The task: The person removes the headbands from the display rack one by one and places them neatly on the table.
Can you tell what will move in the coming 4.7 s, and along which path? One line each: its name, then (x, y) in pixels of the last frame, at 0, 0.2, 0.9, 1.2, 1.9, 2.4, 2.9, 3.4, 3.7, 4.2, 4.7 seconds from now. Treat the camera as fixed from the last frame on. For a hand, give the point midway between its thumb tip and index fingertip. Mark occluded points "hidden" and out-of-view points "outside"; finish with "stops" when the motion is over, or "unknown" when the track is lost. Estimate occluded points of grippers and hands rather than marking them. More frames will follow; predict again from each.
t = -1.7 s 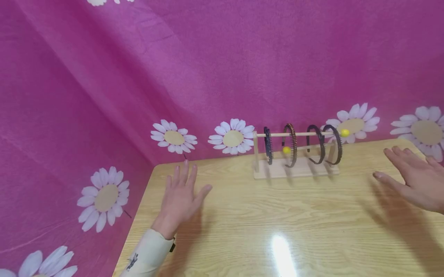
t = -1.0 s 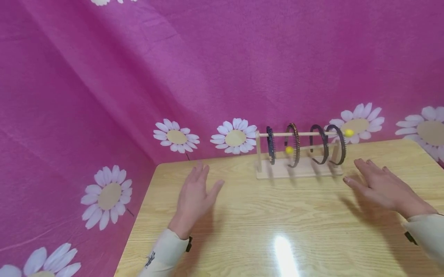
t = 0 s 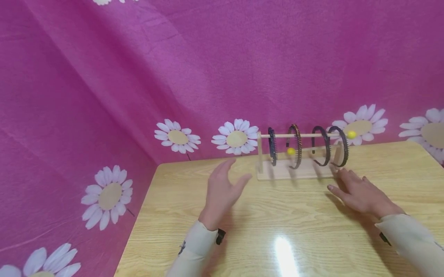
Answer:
black toothed headband with blue beads: (273, 146) (273, 146) (273, 146) (273, 146) (273, 144) (274, 140) (273, 133) (272, 127) (272, 125) (270, 126) (280, 144)
left hand: (245, 165) (252, 161) (268, 155) (273, 153) (278, 152) (277, 150) (277, 145) (276, 139) (274, 137) (266, 139) (266, 151)

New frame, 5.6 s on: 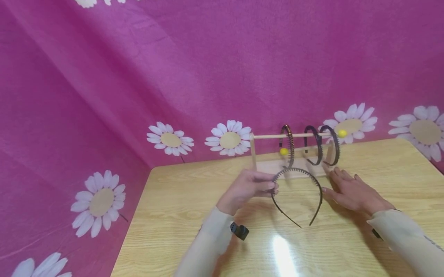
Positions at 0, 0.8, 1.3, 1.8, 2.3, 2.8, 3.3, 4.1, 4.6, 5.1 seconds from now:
brown toothed headband with amber beads: (287, 146) (287, 146) (287, 146) (287, 146) (287, 146) (287, 146) (288, 145) (283, 137) (282, 130) (277, 129)
left hand: (277, 181) (281, 186) (282, 184) (281, 183) (277, 179) (284, 155) (294, 153) (288, 147) (285, 140) (276, 139)

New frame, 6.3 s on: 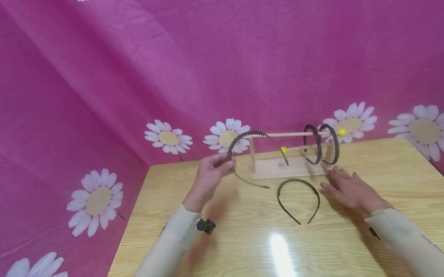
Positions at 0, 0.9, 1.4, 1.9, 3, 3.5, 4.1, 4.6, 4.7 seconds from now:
brown toothed headband with amber beads: (257, 158) (253, 188) (253, 198) (255, 202) stops
left hand: (237, 158) (235, 176) (238, 185) (242, 188) (241, 189) (239, 188) (255, 170) (281, 162) (286, 161)

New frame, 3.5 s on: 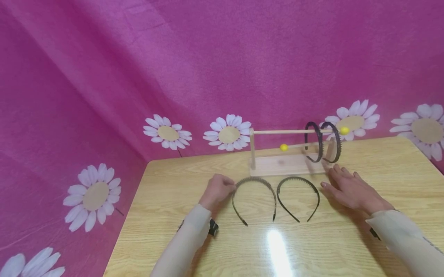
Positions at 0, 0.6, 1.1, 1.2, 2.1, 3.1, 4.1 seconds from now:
left hand: (238, 185) (255, 168) (281, 160) (287, 159) (317, 150) (323, 151) (322, 146)

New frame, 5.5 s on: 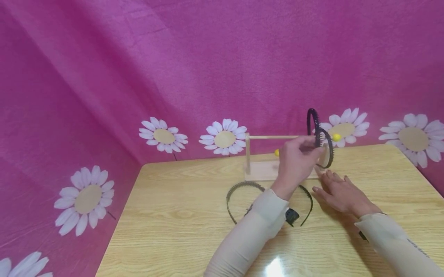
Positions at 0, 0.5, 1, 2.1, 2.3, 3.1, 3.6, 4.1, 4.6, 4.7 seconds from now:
plain black toothed headband: (314, 129) (311, 128) (307, 125) (290, 138) (286, 142) (268, 160) (254, 170) (237, 176) (224, 182) (221, 183)
left hand: (321, 144) (316, 143) (309, 140) (282, 145) (276, 147) (252, 155) (238, 162) (222, 168) (209, 173) (207, 174)

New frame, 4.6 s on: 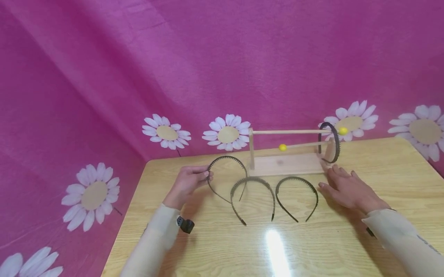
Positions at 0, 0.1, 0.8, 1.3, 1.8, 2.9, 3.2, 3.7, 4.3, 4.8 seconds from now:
plain black toothed headband: (228, 178) (225, 179) (213, 189) (211, 194) (211, 196) stops
left hand: (213, 169) (211, 170) (201, 178) (201, 181) (201, 184) (213, 175) (225, 169) (252, 162) (295, 156) (322, 149)

